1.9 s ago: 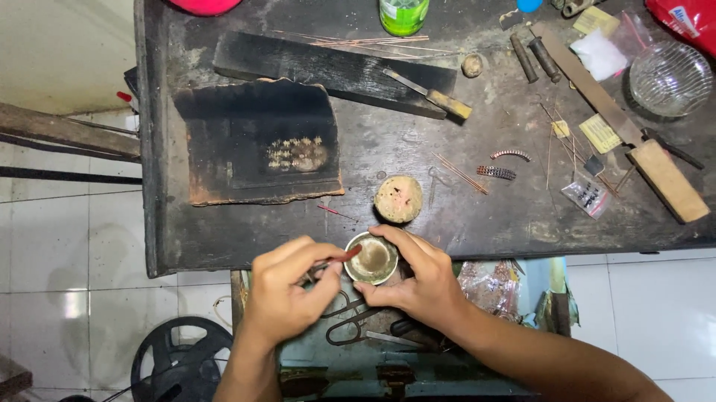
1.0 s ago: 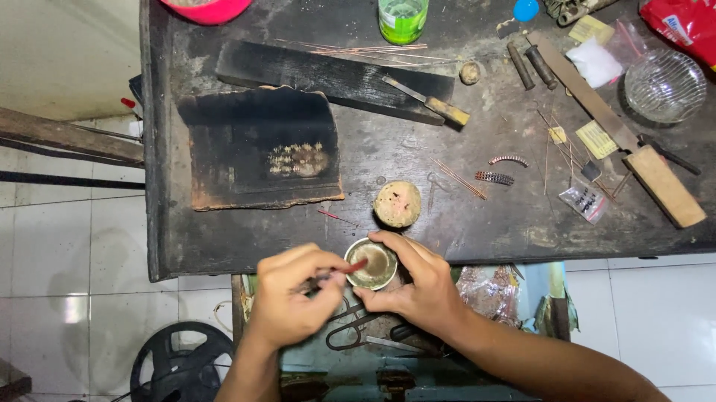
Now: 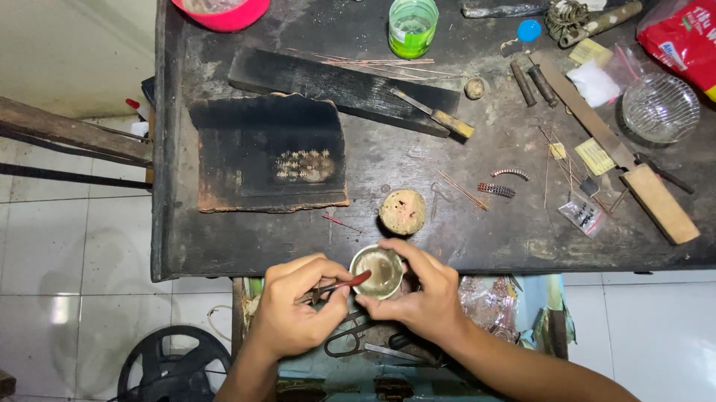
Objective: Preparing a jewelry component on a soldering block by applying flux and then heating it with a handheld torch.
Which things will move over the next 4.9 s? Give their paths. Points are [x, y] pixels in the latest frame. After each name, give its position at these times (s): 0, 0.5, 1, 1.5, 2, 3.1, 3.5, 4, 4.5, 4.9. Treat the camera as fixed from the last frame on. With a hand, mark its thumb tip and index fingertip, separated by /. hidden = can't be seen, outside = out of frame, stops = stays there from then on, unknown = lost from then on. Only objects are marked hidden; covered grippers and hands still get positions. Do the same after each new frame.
red-handled pliers: [335, 287] [337, 285] [357, 289] [349, 289] stops
left hand: [342, 286]/[348, 282] [346, 287]/[349, 284] [364, 289]/[366, 285] [361, 291]/[365, 286] [360, 285]/[363, 281] stops

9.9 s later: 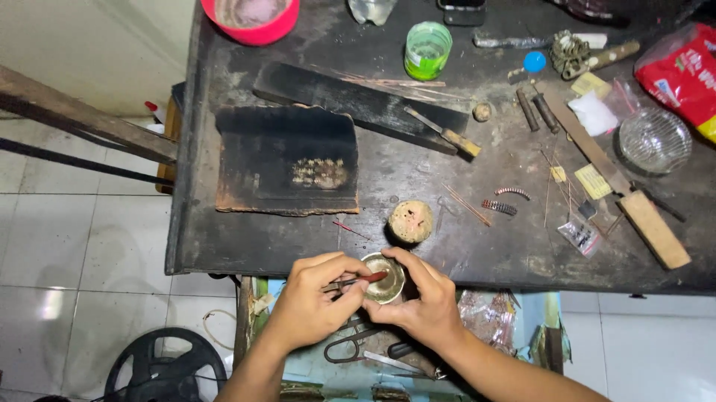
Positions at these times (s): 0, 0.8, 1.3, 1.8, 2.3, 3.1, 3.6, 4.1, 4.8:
small round flux cup: [381, 278] [345, 265] [341, 264] [359, 239] [363, 241] [356, 241] [357, 240] [360, 241] [318, 257]
red-handled pliers: [350, 283] [355, 370] stops
left hand: [360, 283]/[367, 278] [347, 367]/[346, 325] [362, 281]/[330, 239] [379, 253]/[347, 218] [384, 254]/[351, 218] [381, 253]/[340, 220] [381, 253]/[342, 218] [381, 254]/[343, 220] [340, 268]/[300, 240]
right hand: [364, 298]/[387, 254] [392, 302]/[399, 270] [490, 300]/[492, 295] [575, 329]/[561, 302] [510, 306]/[559, 295] [490, 306]/[520, 296] [526, 310]/[514, 310] [514, 314]/[510, 309] [527, 323]/[518, 317]

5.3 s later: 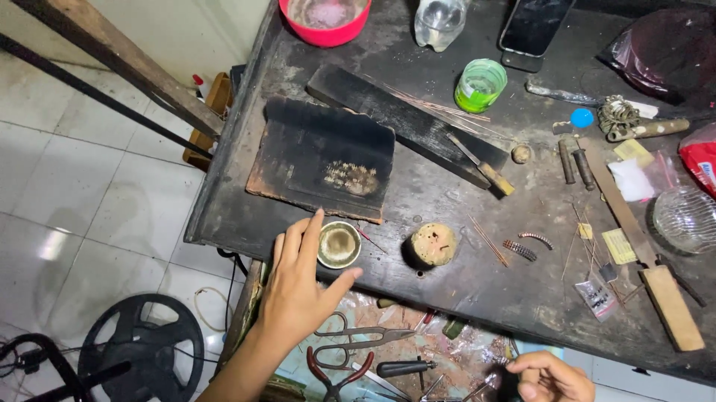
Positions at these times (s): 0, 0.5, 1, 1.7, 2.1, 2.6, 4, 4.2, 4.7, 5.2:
thin red wire applicator: [370, 239] hidden hidden hidden hidden [310, 239] [311, 245] [310, 245] [311, 245] [309, 238]
thin metal pick: hidden hidden hidden hidden hidden hidden [487, 330] [490, 327] [499, 275] [433, 186]
left hand: [354, 266]/[327, 217] [366, 247]/[371, 252] [363, 251]/[371, 251] [262, 231]/[262, 231] [295, 241]/[300, 236] [308, 245]/[312, 244] [315, 251]/[317, 252] [316, 251]/[318, 252] [317, 250]/[319, 253] [309, 240]/[312, 245]
right hand: [519, 373]/[512, 367] [508, 382]/[508, 377] [515, 374]/[514, 370] [552, 342]/[568, 317] [573, 353]/[575, 341] [587, 370]/[599, 346] [485, 333]/[495, 320] [484, 327]/[501, 320] [512, 276]/[529, 269] [442, 189]/[449, 175]

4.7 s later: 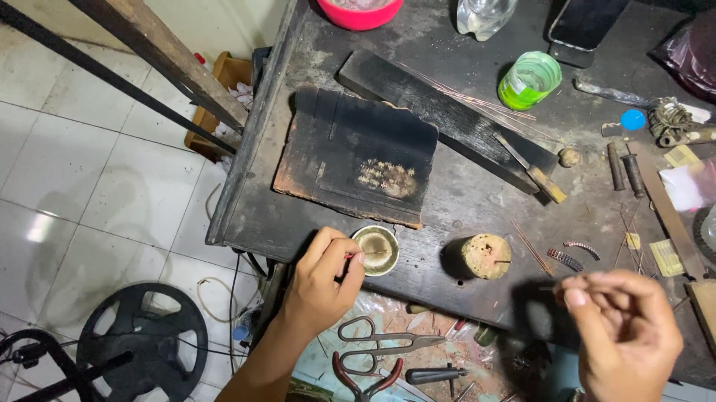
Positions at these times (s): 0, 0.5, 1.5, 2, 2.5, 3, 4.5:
thin red wire applicator: [361, 254] [365, 247] [376, 178] [377, 179] [377, 179] [378, 179] [369, 222]
thin metal pick: [556, 288] [490, 189] [422, 164] stops
left hand: [359, 255]/[360, 258] [354, 245]/[355, 250] [367, 177]/[367, 182] [368, 177]/[368, 182] [368, 177]/[368, 183] [368, 177]/[368, 182] [367, 216]/[369, 222]
right hand: [571, 290]/[592, 284] [500, 193]/[511, 178] [420, 176]/[421, 160] stops

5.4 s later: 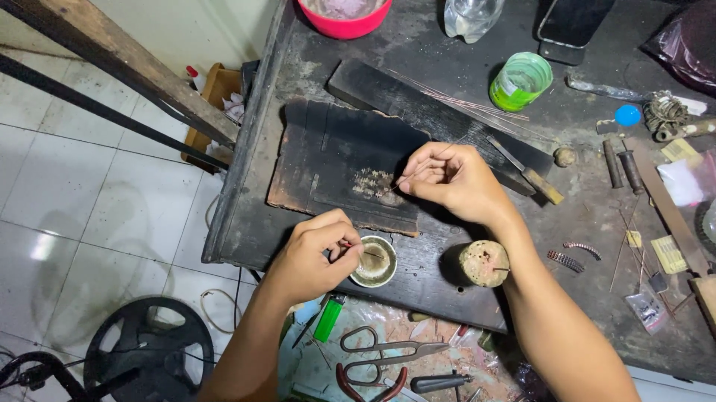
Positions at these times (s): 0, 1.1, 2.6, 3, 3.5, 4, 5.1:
thin red wire applicator: [365, 250] [358, 200] [357, 197] [357, 198] [356, 198] [354, 199] [355, 262]
left hand: [356, 246]/[357, 252] [347, 200]/[350, 204] [348, 198]/[350, 202] [349, 198]/[351, 203] [349, 198]/[351, 203] [348, 198]/[350, 203] [356, 271]/[353, 263]
right hand: [405, 191]/[404, 174] [400, 192]/[400, 176] [399, 192]/[398, 176] [400, 192]/[398, 176] [401, 192]/[400, 176] [401, 191]/[401, 176] [534, 334]/[533, 295]

